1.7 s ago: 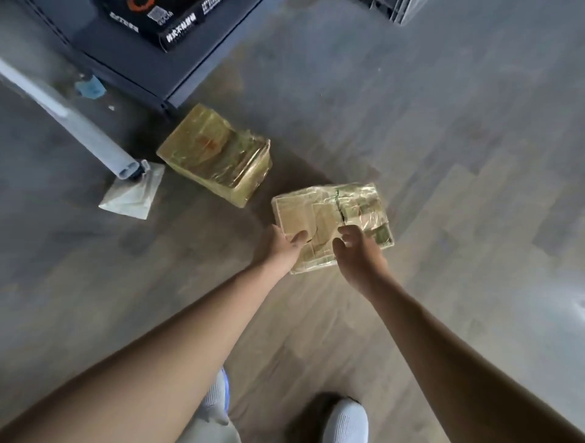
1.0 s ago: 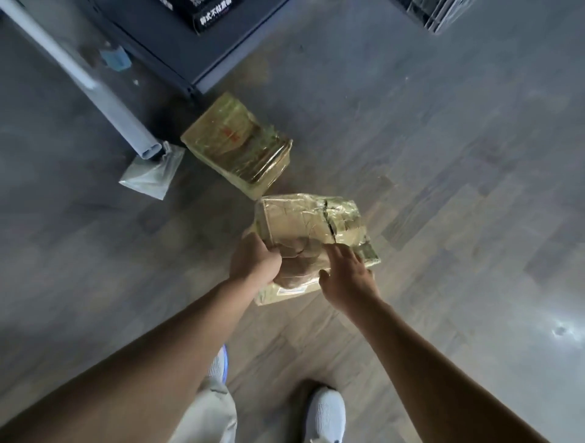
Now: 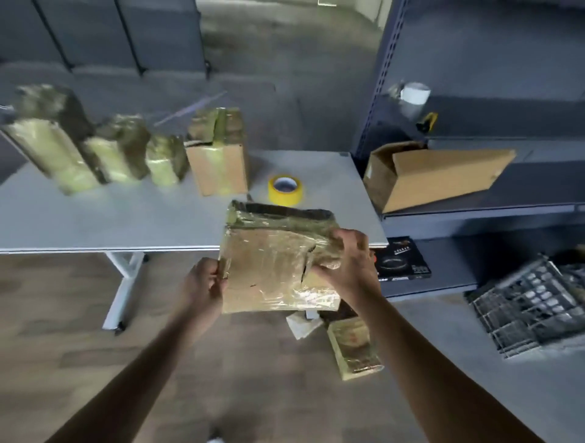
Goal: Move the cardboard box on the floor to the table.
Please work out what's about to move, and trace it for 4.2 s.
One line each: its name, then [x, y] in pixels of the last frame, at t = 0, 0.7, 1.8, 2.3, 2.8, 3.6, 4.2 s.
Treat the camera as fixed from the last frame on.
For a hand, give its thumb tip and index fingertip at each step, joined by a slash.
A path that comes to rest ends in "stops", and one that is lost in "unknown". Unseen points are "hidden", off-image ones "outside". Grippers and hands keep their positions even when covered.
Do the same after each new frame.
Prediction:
tape-wrapped cardboard box with split seam: [279, 258] [247, 156] [301, 110] [286, 119] [277, 140] [275, 135] [277, 139]
left hand: [223, 278]/[222, 274] [204, 149]/[194, 150] [289, 119]/[284, 115] [276, 124]/[274, 123] [267, 136]/[248, 126] [280, 133]/[279, 126] [376, 235]/[381, 232]
right hand: [310, 270]/[330, 235] [279, 165]/[296, 150] [317, 97]/[325, 109] [290, 123]/[304, 118] [282, 134]/[299, 132] [295, 129]/[308, 132] [389, 232]/[389, 235]

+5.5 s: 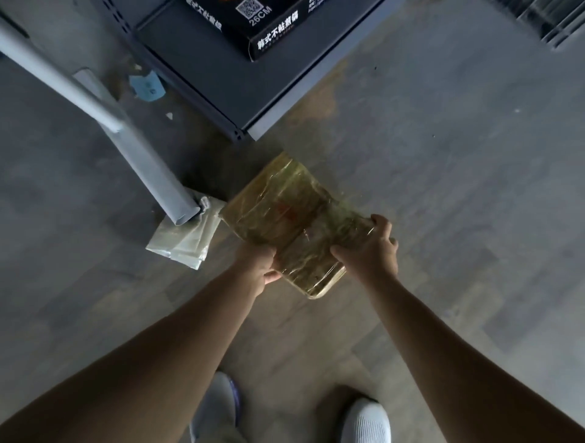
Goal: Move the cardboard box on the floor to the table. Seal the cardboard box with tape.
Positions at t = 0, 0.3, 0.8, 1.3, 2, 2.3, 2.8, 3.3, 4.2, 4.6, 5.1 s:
crumpled cardboard box with red print: [294, 225] [264, 258] hidden hidden hidden hidden hidden hidden hidden hidden hidden
left hand: [273, 254]/[272, 243] [234, 298]/[232, 280] unknown
right hand: [339, 247]/[370, 220] [346, 244]/[374, 238] unknown

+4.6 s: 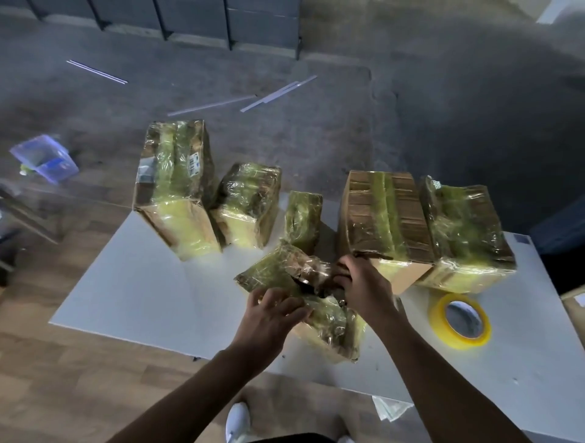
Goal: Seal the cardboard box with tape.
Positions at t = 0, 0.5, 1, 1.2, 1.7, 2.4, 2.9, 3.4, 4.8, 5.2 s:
crumpled cardboard box with red print: [306, 298] [310, 303] [313, 314] [312, 315] [309, 314] [307, 313] [304, 319] [300, 310] [302, 315] [302, 315]
yellow tape roll: [461, 321] [461, 321] [461, 321] [461, 321] [461, 321] [461, 321] [461, 321] [461, 321] [459, 318] [464, 338]
left hand: [289, 315]/[309, 309] [307, 292]/[310, 279] [305, 305]/[313, 297] [301, 305]/[309, 298] [299, 304]/[299, 309] [313, 322]/[310, 309] [300, 349]/[309, 318] [295, 344]/[301, 314] [462, 334]/[470, 340] [481, 314]/[446, 287]
right hand: [337, 274]/[339, 259] [344, 275]/[339, 268] [356, 303]/[347, 280] [339, 302]/[339, 284] [329, 285]/[332, 261] [334, 297]/[339, 298] [326, 307]/[333, 316] [332, 303]/[324, 300] [467, 330]/[459, 338] [478, 348]/[477, 350]

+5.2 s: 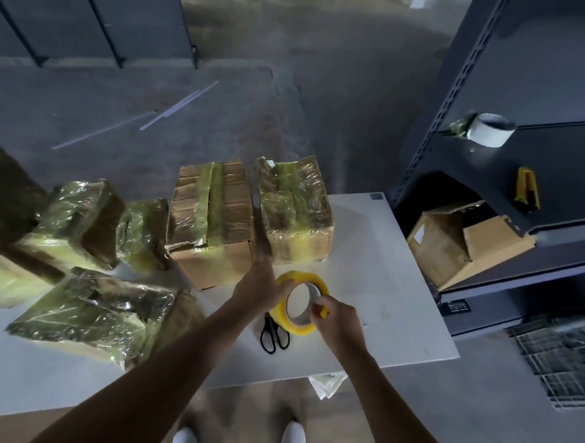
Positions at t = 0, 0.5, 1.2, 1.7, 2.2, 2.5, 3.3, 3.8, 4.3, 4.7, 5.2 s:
crumpled cardboard box with red print: [105, 320] [105, 320] [105, 320] [105, 320] [105, 320] [105, 320] [105, 320] [105, 320] [99, 337] [81, 338] [89, 334]
yellow tape roll: [300, 302] [258, 253] [76, 251] [61, 256] [66, 252] [83, 270] [79, 301] [87, 300] [62, 301] [69, 299] [104, 305]
left hand: [296, 276]/[273, 260] [242, 268]/[235, 241] [22, 242]/[39, 250] [31, 253]/[35, 254] [46, 239]/[39, 251] [34, 243]/[10, 257] [37, 274]/[22, 284] [55, 282]/[32, 289] [86, 295]/[67, 307] [68, 264]/[73, 275] [76, 271]/[80, 266]
right hand: [310, 308]/[312, 310] [277, 259]/[295, 236] [81, 274]/[99, 231] [33, 283]/[65, 229] [54, 266]/[51, 208] [55, 274]/[53, 225] [40, 300]/[43, 275] [40, 294]/[47, 273] [42, 297]/[51, 274] [57, 314]/[52, 271] [89, 313]/[96, 262]

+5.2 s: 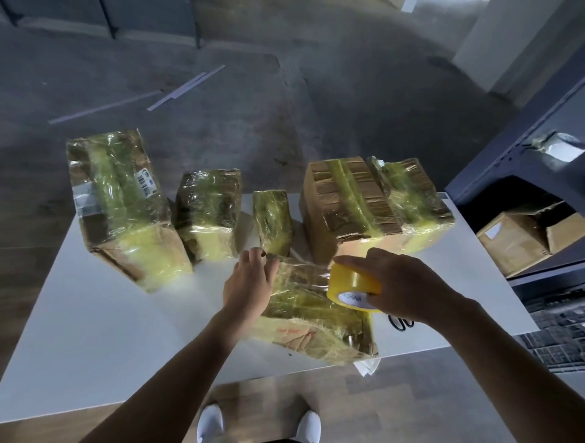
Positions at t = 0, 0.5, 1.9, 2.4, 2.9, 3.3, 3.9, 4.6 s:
crumpled cardboard box with red print: [309, 312] [310, 317] [290, 299] [272, 303] [266, 304] [263, 304] [261, 302] [273, 287]
yellow tape roll: [355, 286] [368, 292] [379, 299] [357, 293] [352, 295] [349, 295] [353, 296] [356, 264]
left hand: [274, 257]/[260, 253] [281, 271]/[295, 262] [271, 273]/[260, 268] [253, 282]/[244, 268] [296, 302]/[278, 282] [311, 324]/[285, 287] [310, 325]/[331, 277] [261, 304]/[267, 245]
right hand: [347, 292]/[336, 249] [375, 298]/[359, 257] [374, 315]/[362, 289] [350, 294]/[330, 274] [345, 293]/[324, 275] [339, 295]/[321, 275] [365, 301]/[344, 274] [364, 260]/[351, 220]

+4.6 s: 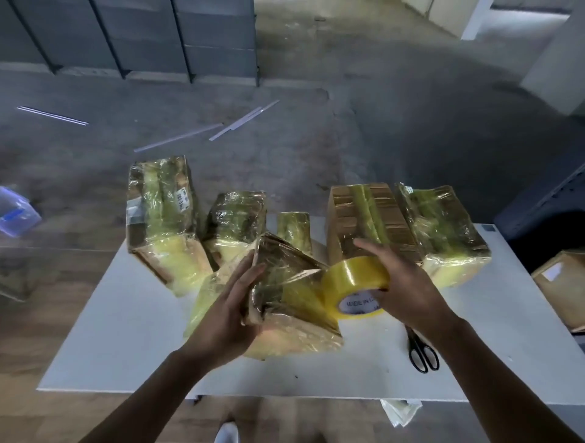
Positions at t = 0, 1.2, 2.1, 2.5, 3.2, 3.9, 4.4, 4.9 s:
crumpled cardboard box with red print: [272, 301] [250, 306] [265, 308] [271, 322] [254, 314] [256, 313] [264, 313] [262, 312]
yellow tape roll: [356, 288] [333, 313] [314, 293] [283, 285] [274, 289] [298, 293] [353, 337] [339, 339]
left hand: [260, 317]/[267, 259] [213, 329]/[238, 276] [272, 312]/[281, 266] [239, 320]/[243, 279] [223, 350]/[233, 279] [220, 332]/[236, 282] [212, 341]/[236, 292] [239, 338]/[255, 295]
right hand: [368, 285]/[351, 243] [339, 342]/[321, 298] [304, 296]/[294, 248] [298, 286]/[277, 243] [289, 297]/[269, 257] [311, 297]/[290, 261] [346, 349]/[336, 321] [332, 336]/[319, 307]

